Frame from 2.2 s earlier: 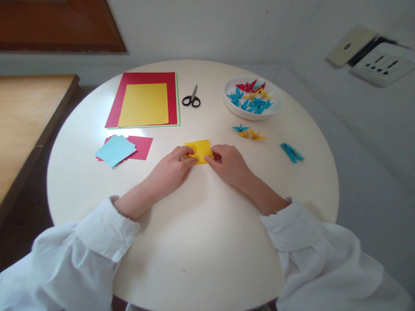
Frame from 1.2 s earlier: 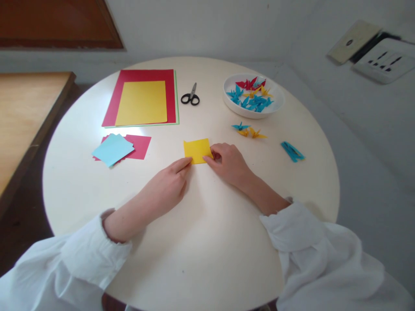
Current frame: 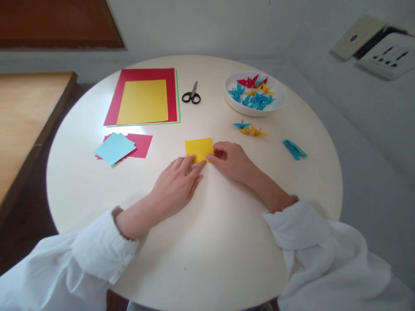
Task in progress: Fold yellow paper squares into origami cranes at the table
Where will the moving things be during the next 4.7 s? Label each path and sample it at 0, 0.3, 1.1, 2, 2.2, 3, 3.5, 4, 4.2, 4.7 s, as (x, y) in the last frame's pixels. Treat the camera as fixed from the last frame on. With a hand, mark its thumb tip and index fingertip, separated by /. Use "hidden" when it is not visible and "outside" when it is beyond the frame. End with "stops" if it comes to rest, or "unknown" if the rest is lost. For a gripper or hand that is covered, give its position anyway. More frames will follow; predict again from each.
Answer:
left hand: (199, 177)/(205, 162) (199, 176)/(204, 162) (203, 175)/(210, 162) (205, 176)/(210, 163) (204, 176)/(204, 166) (194, 172)/(195, 180) (189, 171)/(191, 174) (192, 163)/(196, 157) (192, 164)/(196, 157) (191, 159)/(196, 162)
right hand: (209, 156)/(213, 161) (210, 154)/(214, 159) (212, 154)/(214, 158) (212, 154)/(213, 158) (212, 153)/(214, 158) (203, 164)/(198, 167) (205, 165)/(198, 168) (206, 163)/(200, 160) (206, 162)/(200, 160) (206, 158)/(202, 161)

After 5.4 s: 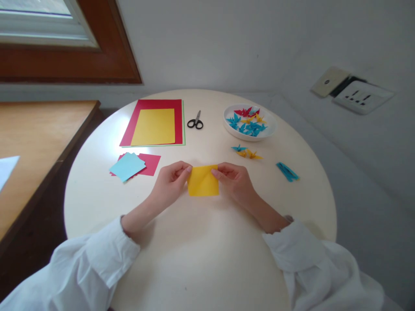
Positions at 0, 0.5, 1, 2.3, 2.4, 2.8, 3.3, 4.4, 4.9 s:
small folded yellow paper: (204, 181) (200, 192) (201, 199) (212, 179) (210, 178) (203, 184) (202, 193) (197, 186) (200, 188)
left hand: (192, 168)/(192, 177) (201, 177)/(198, 182) (202, 182)/(198, 188) (188, 165)/(185, 169) (193, 164)/(192, 167) (202, 172)/(199, 178) (203, 179)/(202, 186) (196, 173)/(193, 179) (199, 174)/(197, 180)
right hand: (211, 171)/(210, 174) (205, 179)/(209, 187) (206, 179)/(208, 185) (219, 164)/(223, 169) (217, 164)/(221, 170) (211, 169)/(215, 175) (206, 179)/(208, 180) (216, 171)/(216, 172) (208, 174)/(204, 172)

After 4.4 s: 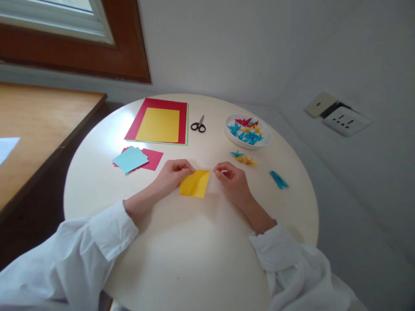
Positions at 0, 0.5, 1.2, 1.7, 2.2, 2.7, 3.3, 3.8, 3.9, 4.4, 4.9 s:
small folded yellow paper: (195, 183) (198, 185) (195, 193) (203, 187) (208, 181) (213, 174) (211, 174) (209, 176) stops
left hand: (196, 171)/(192, 176) (198, 172)/(196, 177) (199, 176)/(197, 180) (196, 174)/(194, 177) (192, 172)/(192, 174) (188, 164)/(187, 167) (193, 167)/(193, 167) (195, 170)/(192, 172) (195, 171)/(190, 173) (194, 170)/(185, 171) (190, 169)/(190, 162)
right hand: (214, 171)/(214, 172) (207, 173)/(203, 171) (202, 178)/(202, 182) (210, 172)/(210, 176) (217, 167)/(217, 172) (225, 162)/(225, 167) (221, 163)/(221, 168) (220, 164)/(220, 170) stops

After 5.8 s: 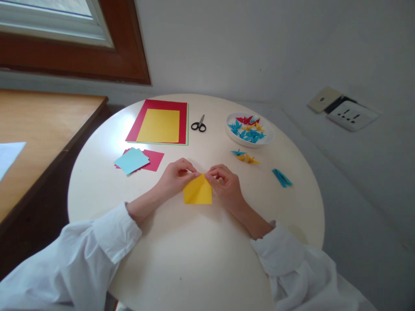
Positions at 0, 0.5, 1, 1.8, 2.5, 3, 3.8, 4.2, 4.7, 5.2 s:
small folded yellow paper: (198, 190) (196, 192) (204, 185) (207, 180) (201, 189) (200, 192) (197, 181) (198, 182) (198, 186) (192, 196)
left hand: (201, 173)/(197, 177) (199, 175)/(196, 178) (196, 173)/(192, 175) (197, 165)/(194, 165) (200, 175)/(197, 179) (201, 177)/(197, 180) (196, 169)/(189, 172) (197, 170)/(190, 174) (199, 172)/(196, 175) (200, 177)/(198, 180)
right hand: (206, 174)/(208, 179) (204, 176)/(206, 181) (212, 170)/(212, 176) (217, 167)/(216, 172) (207, 175)/(205, 178) (208, 177)/(205, 180) (217, 170)/(215, 171) (217, 165)/(219, 172) (210, 174)/(210, 177) (202, 179)/(203, 184)

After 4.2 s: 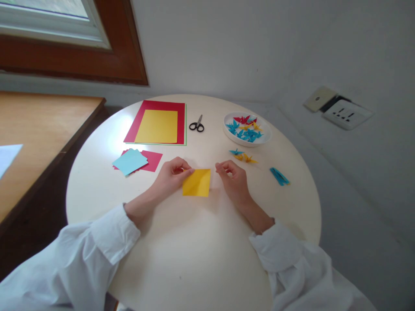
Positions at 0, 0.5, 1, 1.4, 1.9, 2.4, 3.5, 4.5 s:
small folded yellow paper: (196, 182) (196, 186) (190, 196) (194, 193) (204, 184) (212, 176) (203, 175) (195, 177)
left hand: (195, 170)/(189, 174) (197, 172)/(194, 174) (198, 177)/(196, 180) (196, 176)/(194, 178) (194, 173)/(192, 175) (190, 171)/(189, 173) (195, 169)/(192, 172) (194, 163)/(189, 175)
right hand: (215, 164)/(217, 172) (208, 173)/(208, 177) (200, 178)/(201, 184) (203, 176)/(204, 181) (213, 170)/(212, 173) (221, 163)/(220, 167) (217, 165)/(216, 168) (209, 173)/(208, 174)

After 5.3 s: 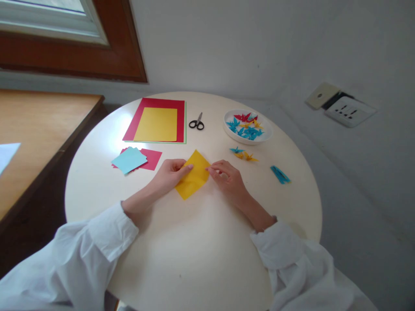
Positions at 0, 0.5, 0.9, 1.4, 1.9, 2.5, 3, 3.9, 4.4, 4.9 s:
small folded yellow paper: (194, 175) (197, 185) (202, 183) (206, 184) (206, 185) (207, 185) (206, 185) (208, 183) stops
left hand: (196, 165)/(191, 176) (202, 179)/(198, 184) (188, 168)/(192, 166) (196, 188)/(205, 180) (195, 190)/(203, 181) (192, 193)/(204, 179) (192, 192)/(203, 179) (198, 196)/(206, 180) stops
right hand: (209, 170)/(205, 172) (210, 166)/(207, 163) (215, 166)/(214, 171) (219, 167)/(218, 172) (219, 168)/(221, 175) (219, 168)/(219, 174) (220, 170)/(219, 174) (221, 170)/(223, 178) (222, 172)/(221, 178) (223, 175)/(226, 182)

